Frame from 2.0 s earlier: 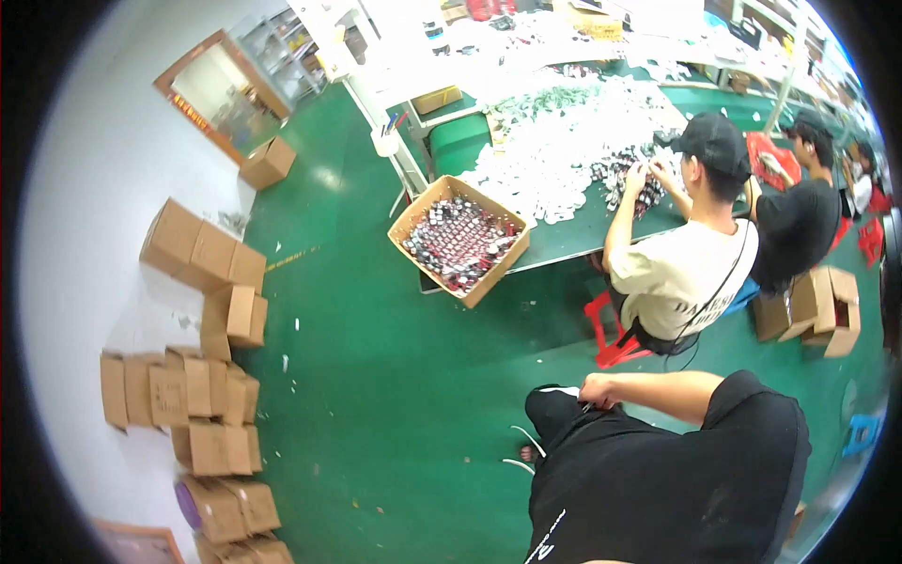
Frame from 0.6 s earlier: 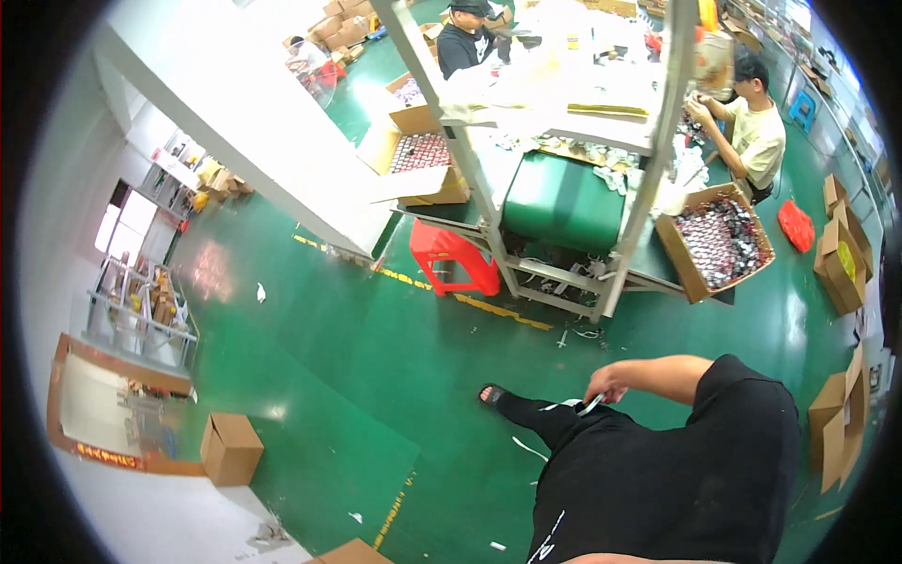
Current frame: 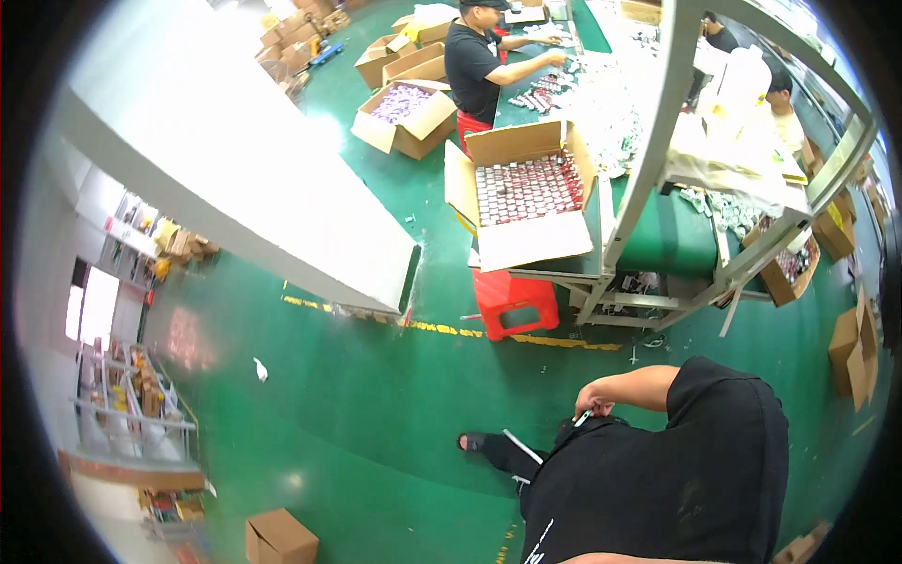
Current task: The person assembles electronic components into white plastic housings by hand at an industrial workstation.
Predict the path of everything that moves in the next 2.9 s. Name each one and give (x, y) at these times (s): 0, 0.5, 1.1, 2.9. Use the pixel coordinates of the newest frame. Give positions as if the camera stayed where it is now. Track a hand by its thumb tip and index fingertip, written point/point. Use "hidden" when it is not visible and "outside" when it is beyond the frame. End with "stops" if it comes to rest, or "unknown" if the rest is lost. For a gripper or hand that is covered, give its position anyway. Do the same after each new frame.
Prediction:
red plastic stool: (514, 299) (514, 299) (514, 299) (483, 234)
left hand: (506, 527)/(503, 525) (305, 425)/(311, 428) (397, 264)/(398, 266) (474, 212)/(494, 193)
right hand: (572, 422)/(587, 415) (475, 357)/(481, 365) (448, 317)/(453, 335) (479, 238)/(481, 255)

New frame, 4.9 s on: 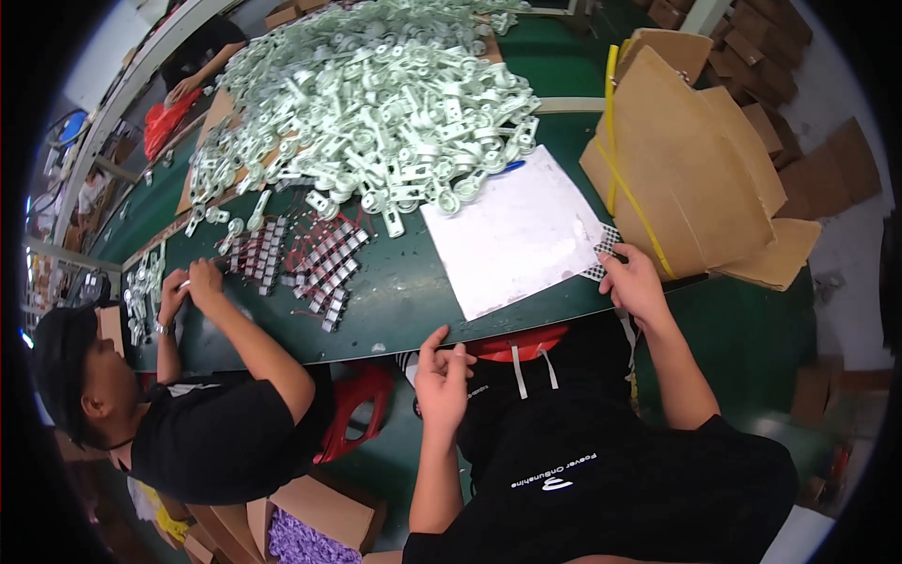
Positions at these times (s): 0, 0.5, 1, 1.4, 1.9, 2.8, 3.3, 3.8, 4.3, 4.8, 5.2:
white glossy sheet: (513, 234) (513, 234) (512, 226) (510, 222) (515, 241) (513, 264) (512, 275) (504, 293) (491, 297) (461, 355) (425, 444)
left hand: (465, 346)/(453, 328) (460, 314)/(458, 303) (471, 308)/(473, 296) (475, 297)/(477, 288) (449, 300)/(458, 297) (457, 327)/(459, 325) (460, 339)/(462, 335) (459, 357)/(460, 352) (452, 384)/(450, 376) (437, 446)/(431, 435) (414, 507)/(420, 504)
right hand: (605, 252)/(612, 245) (597, 253)/(591, 258) (589, 232)/(606, 218) (572, 216)/(593, 212) (596, 238)/(596, 253) (604, 268)/(597, 278) (613, 271)/(604, 279) (619, 264)/(607, 280) (606, 243)/(595, 258) (574, 304)/(558, 310) (494, 408)/(491, 414)

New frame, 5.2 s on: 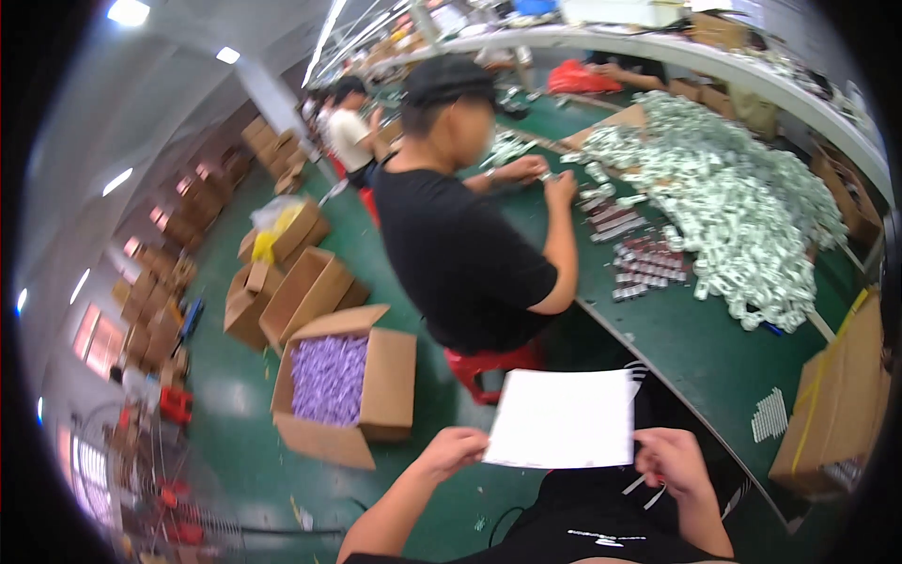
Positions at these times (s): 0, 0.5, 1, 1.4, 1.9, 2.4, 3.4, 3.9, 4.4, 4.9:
white glossy sheet: (562, 419) (455, 453) hidden hidden hidden hidden hidden hidden hidden hidden
small beige tape roll: hidden hidden hidden hidden hidden (760, 161) (756, 389) (745, 397) (740, 401) (739, 403)
left hand: (489, 440)/(492, 444) (436, 461)/(430, 462) (535, 397)/(526, 395) (691, 251)/(687, 244) (629, 26)/(617, 23) (758, 175)/(754, 159) (749, 385)/(759, 379) (747, 382)/(758, 367) (740, 394)/(745, 388) (741, 393)/(747, 387)
right hand: (647, 437)/(634, 442) (646, 424)/(638, 428) (685, 411)/(676, 415) (701, 413)/(694, 417) (710, 432)/(711, 435) (739, 399)/(737, 400) (758, 393)/(764, 387) (751, 402)/(753, 400) (745, 404)/(739, 409) (739, 409)/(736, 406)

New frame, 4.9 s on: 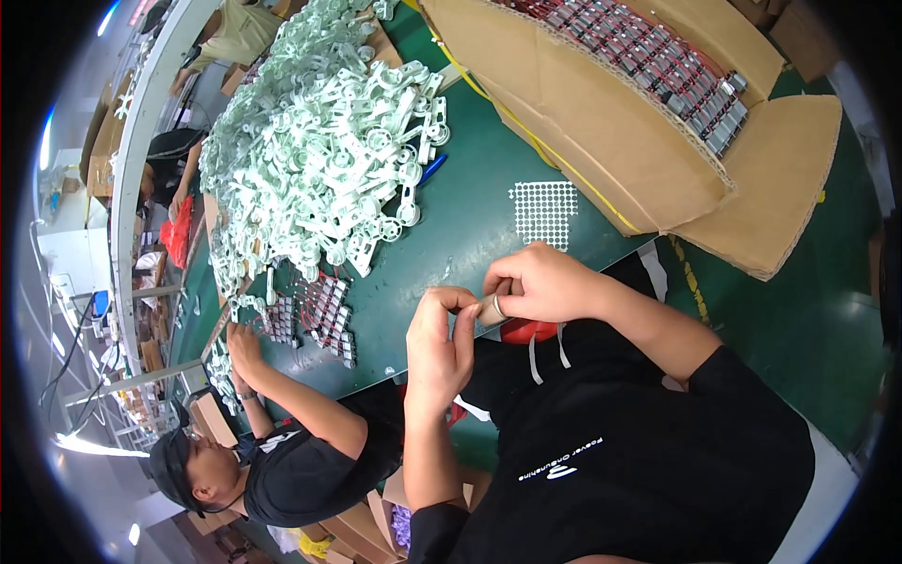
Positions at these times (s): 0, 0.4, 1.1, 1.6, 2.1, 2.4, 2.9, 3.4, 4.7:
small beige tape roll: (490, 309) (491, 326) (415, 260) (453, 267) (456, 270) (442, 273) (444, 278) (469, 270) (509, 318)
left hand: (476, 308)/(469, 305) (444, 305)/(438, 306) (427, 295)/(420, 293) (447, 289)/(441, 286) (451, 296)/(446, 293) (452, 305)/(451, 299) (447, 306)/(446, 296) (478, 293)/(455, 283) (529, 329)/(519, 303)
right hand: (501, 302)/(497, 299) (502, 317)/(500, 306) (522, 284)/(519, 252) (466, 295)/(464, 270) (459, 282)/(460, 261) (452, 280)/(458, 258) (449, 284)/(447, 245) (481, 277)/(467, 240) (521, 311)/(497, 316)

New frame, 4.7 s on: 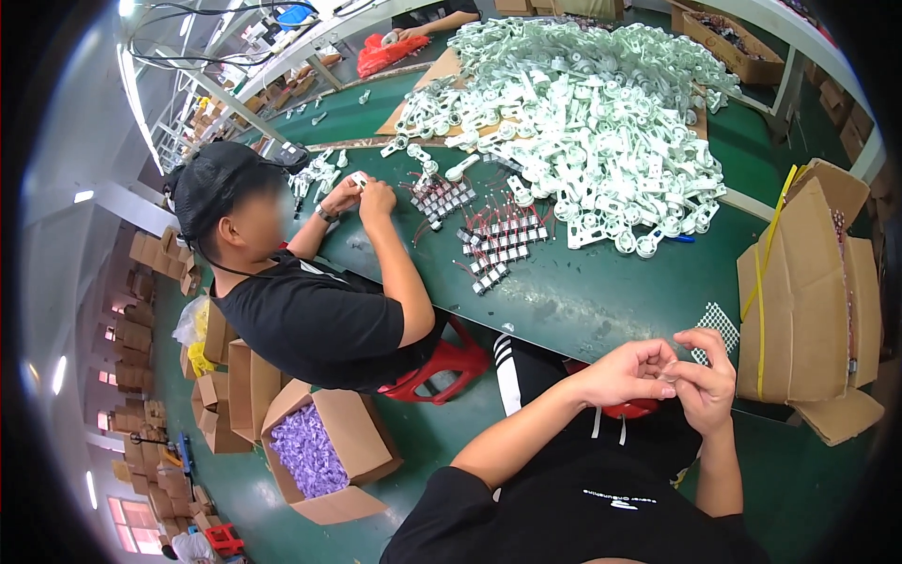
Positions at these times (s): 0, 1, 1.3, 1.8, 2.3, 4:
left hand: (670, 393)/(678, 371) (659, 388)/(655, 382) (661, 355)/(675, 354) (666, 390)/(674, 363) (669, 393)/(666, 379) (666, 382)/(673, 368)
right hand: (679, 377)/(674, 367) (681, 369)/(673, 366) (660, 385)/(654, 374) (681, 381)/(671, 351) (698, 359)/(693, 352) (675, 373)/(675, 351)

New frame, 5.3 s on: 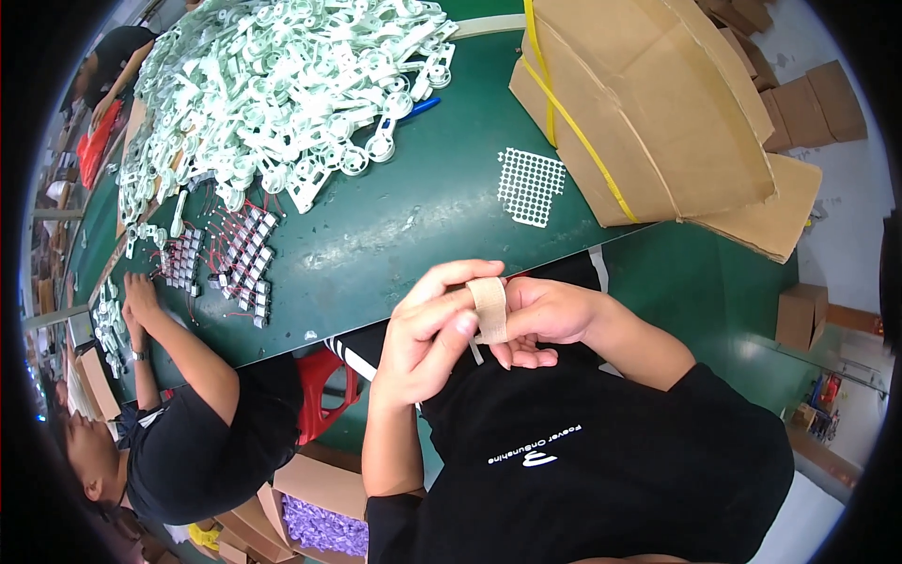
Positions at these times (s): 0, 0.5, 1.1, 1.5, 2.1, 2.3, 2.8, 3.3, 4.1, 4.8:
small beige tape roll: (488, 309) (483, 301) (510, 307) (497, 289) (516, 310) (516, 318) (541, 319) (513, 290) (522, 289) (479, 314)
left hand: (476, 314)/(498, 294) (487, 326)/(479, 301) (521, 333)/(517, 320) (500, 333)/(509, 281) (524, 343)/(513, 325) (529, 348)/(517, 338) (555, 346)/(543, 346) (517, 312)/(524, 291) (529, 313)/(514, 317) (503, 337)/(492, 315)
right hand: (486, 334)/(505, 360) (518, 300)/(546, 342) (499, 242)/(513, 284) (496, 281)/(491, 295) (523, 277)/(518, 274) (508, 273)/(513, 282) (513, 280)/(501, 281) (499, 333)/(495, 323) (516, 269)/(511, 283) (484, 290)/(483, 305)

